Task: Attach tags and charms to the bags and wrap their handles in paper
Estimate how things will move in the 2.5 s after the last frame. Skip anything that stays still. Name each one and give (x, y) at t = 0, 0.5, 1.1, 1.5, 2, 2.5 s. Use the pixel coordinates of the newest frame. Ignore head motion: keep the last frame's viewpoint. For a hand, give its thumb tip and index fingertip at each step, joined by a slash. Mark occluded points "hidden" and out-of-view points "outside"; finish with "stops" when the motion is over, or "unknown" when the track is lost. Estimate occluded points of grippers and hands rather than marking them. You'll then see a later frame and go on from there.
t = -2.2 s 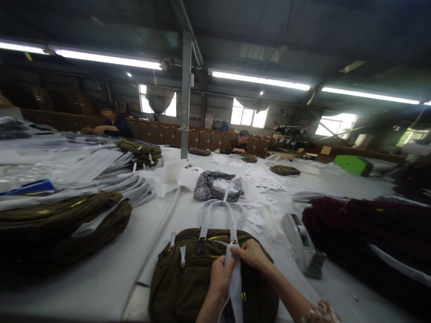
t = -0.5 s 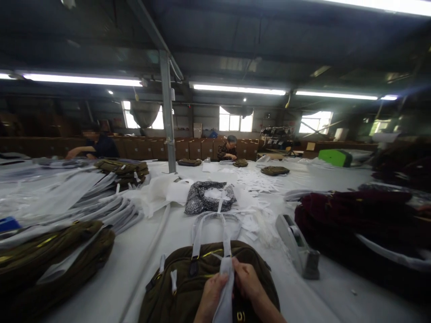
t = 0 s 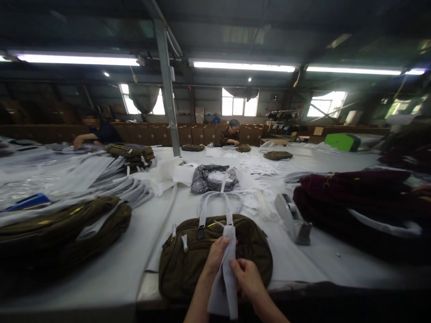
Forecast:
left hand: (229, 238)/(233, 239) (236, 249)/(233, 245) (226, 283)/(229, 272) (228, 285)/(221, 269) (226, 300)/(229, 275) (223, 311)/(232, 278)

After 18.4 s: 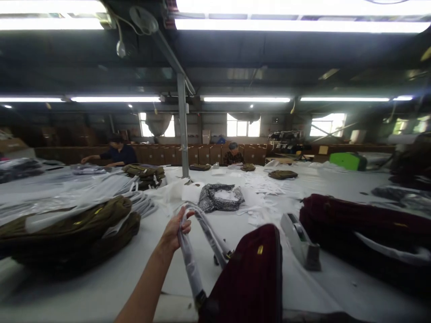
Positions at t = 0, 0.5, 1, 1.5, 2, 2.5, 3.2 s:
burgundy handbag: (246, 280) (241, 288) (225, 274) (231, 260) (233, 246) (245, 252) (255, 240)
left hand: (187, 209)/(190, 210) (198, 200)/(202, 199) (203, 174)/(206, 177) (214, 192)/(215, 193) (221, 200)/(219, 188) (213, 230)/(213, 228) (223, 209)/(220, 210)

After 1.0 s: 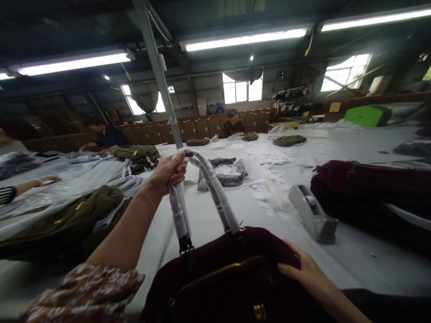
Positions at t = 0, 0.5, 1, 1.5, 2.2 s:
burgundy handbag: (226, 283) (235, 248) (235, 237) (251, 235) (262, 225)
left hand: (185, 153)/(191, 156) (208, 174)/(210, 174) (217, 182)/(215, 167) (213, 214)/(213, 210) (222, 192)/(218, 193)
right hand: (281, 260)/(273, 238) (282, 247)/(286, 232) (225, 185)/(224, 186) (239, 183)/(239, 186) (235, 202)/(240, 202)

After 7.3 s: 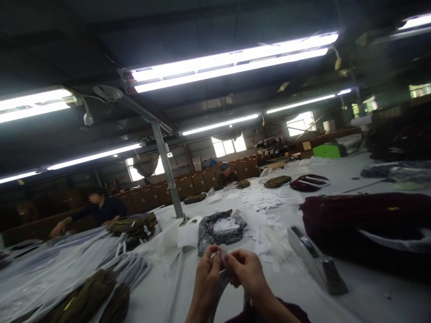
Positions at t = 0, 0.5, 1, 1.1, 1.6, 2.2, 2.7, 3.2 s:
burgundy handbag: (269, 314) (273, 313) (274, 306) (273, 306) (256, 288) (257, 287) outside outside
small white paper strip: (223, 254) (230, 258) (223, 247) (223, 243) (219, 229) (218, 223) (216, 237) (223, 237)
left hand: (222, 250)/(223, 253) (229, 256)/(230, 261) (222, 240)/(222, 247) (223, 239)/(222, 241) (223, 227)/(221, 230) (217, 211)/(215, 216) (222, 241)/(219, 247) (224, 268)/(217, 245)
right hand: (225, 253)/(226, 262) (228, 252)/(233, 263) (224, 244)/(223, 252) (223, 242)/(222, 250) (222, 232)/(221, 236) (218, 243)/(213, 239) (226, 238)/(218, 234) (233, 239)/(227, 224)

